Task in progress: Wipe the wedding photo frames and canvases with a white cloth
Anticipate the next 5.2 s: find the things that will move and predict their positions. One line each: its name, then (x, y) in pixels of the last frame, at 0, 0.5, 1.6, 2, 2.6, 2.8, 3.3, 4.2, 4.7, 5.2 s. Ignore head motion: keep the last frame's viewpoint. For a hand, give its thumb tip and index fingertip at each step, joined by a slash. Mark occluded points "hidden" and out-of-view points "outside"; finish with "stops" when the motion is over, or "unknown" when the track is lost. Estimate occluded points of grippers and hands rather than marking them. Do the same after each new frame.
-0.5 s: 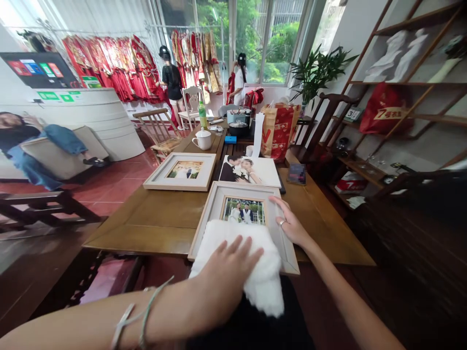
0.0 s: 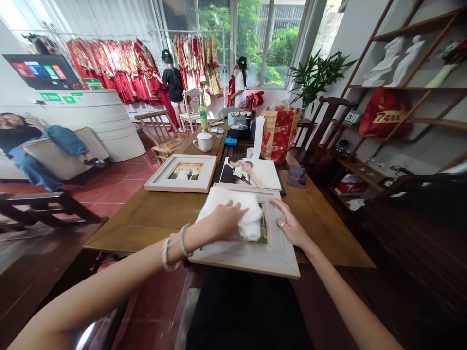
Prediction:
white cloth: (231, 214) (229, 221) (221, 198) (214, 223) (221, 200) (223, 192) (231, 264) (249, 267) (241, 197) (260, 249)
left hand: (230, 226)/(249, 211) (228, 238)/(249, 217) (216, 208)/(233, 189) (209, 243)/(230, 221) (217, 212)/(235, 194) (222, 203)/(234, 186) (222, 288)/(244, 255) (242, 288)/(262, 257) (239, 207)/(260, 194) (255, 274)/(282, 242)

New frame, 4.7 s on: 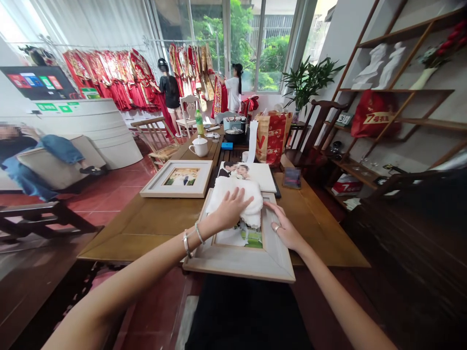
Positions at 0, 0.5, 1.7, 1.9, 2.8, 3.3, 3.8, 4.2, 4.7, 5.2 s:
white cloth: (235, 201) (253, 253) (245, 196) (240, 207) (214, 197) (223, 249) (218, 209) (215, 244) (206, 204) (210, 242)
left hand: (233, 211)/(254, 198) (249, 278)/(275, 245) (241, 205)/(259, 195) (239, 219)/(256, 208) (214, 208)/(228, 192) (221, 276)/(243, 239) (219, 224)/(235, 207) (203, 274)/(236, 244) (197, 221)/(221, 200) (197, 275)/(231, 237)

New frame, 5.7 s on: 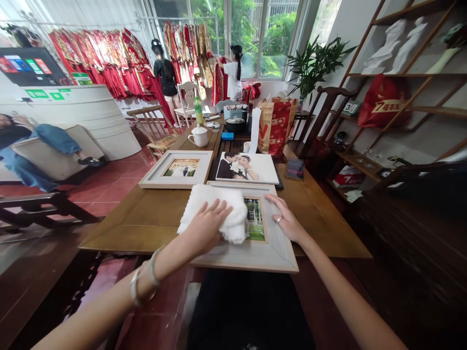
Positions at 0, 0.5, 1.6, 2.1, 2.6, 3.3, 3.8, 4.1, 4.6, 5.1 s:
white cloth: (214, 212) (220, 227) (234, 198) (255, 263) (246, 210) (240, 201) (239, 208) (227, 257) (221, 197) (210, 253)
left hand: (206, 234)/(231, 209) (214, 253)/(239, 217) (234, 211)/(251, 191) (252, 288)/(281, 255) (247, 227)/(262, 203) (240, 215)/(259, 194) (234, 226)/(260, 211) (212, 286)/(259, 258) (221, 212)/(238, 189) (207, 280)/(242, 249)
right hand: (275, 217)/(264, 197) (275, 216)/(264, 197) (276, 216)/(265, 195) (276, 216)/(264, 196) (276, 203)/(268, 192) (273, 211)/(268, 201) stops

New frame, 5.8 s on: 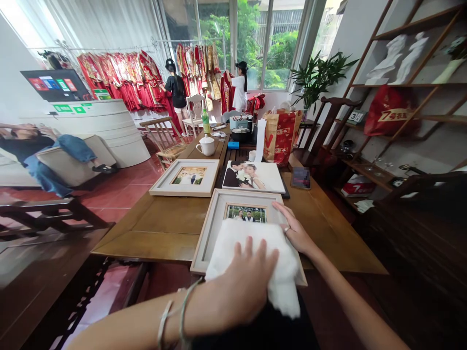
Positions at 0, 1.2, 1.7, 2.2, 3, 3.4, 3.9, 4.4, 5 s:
white cloth: (252, 259) (156, 231) stops
framed garden wedding photo: (247, 229) (247, 231) (247, 236) (204, 166) (185, 172) stops
white wedding portrait canvas: (253, 177) (253, 177) (253, 177) (253, 177) (253, 177) (253, 177) (254, 177) (255, 177) (261, 193)
left hand: (266, 285)/(278, 251) (207, 243)/(204, 228) (203, 243)/(204, 232) (161, 173)/(162, 175) unknown
right hand: (281, 226)/(272, 204) (283, 229)/(285, 209) unknown

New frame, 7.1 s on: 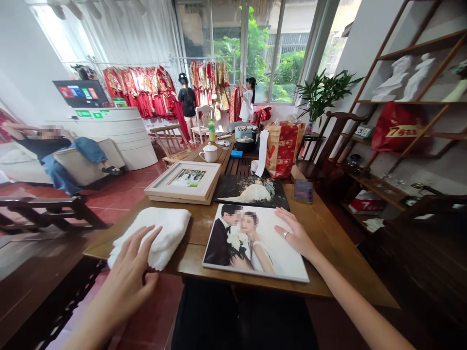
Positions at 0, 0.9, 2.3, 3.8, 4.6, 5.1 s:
white cloth: (151, 237) (181, 235) (232, 215) (238, 224) (260, 223) (271, 280)
left hand: (153, 264)/(164, 229) (188, 249)/(202, 222) (236, 229)/(247, 205) (240, 244)/(251, 215) (274, 240)/(272, 211) (293, 316)/(295, 267)
right hand: (274, 225)/(272, 213) (274, 225)/(272, 212) (275, 223)/(271, 211) (277, 222)/(271, 211) (284, 219)/(278, 207) (282, 218)/(277, 206)

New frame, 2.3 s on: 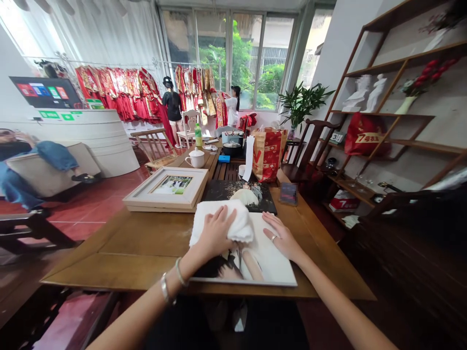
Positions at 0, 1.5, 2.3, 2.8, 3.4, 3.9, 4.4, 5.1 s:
white cloth: (221, 223) (227, 232) (249, 229) (262, 288) (249, 251) (235, 221) (239, 285) (209, 277)
left hand: (225, 237)/(236, 211) (230, 253)/(240, 222) (264, 246)/(260, 216) (284, 324)/(284, 272) (265, 275)/(268, 239) (239, 237)/(250, 212) (245, 327)/(262, 270) (187, 324)/(233, 270)
right hand: (264, 228)/(260, 216) (265, 227)/(260, 216) (272, 223)/(266, 211) (270, 222)/(265, 211) (269, 226)/(263, 215) (264, 228)/(262, 214) stops

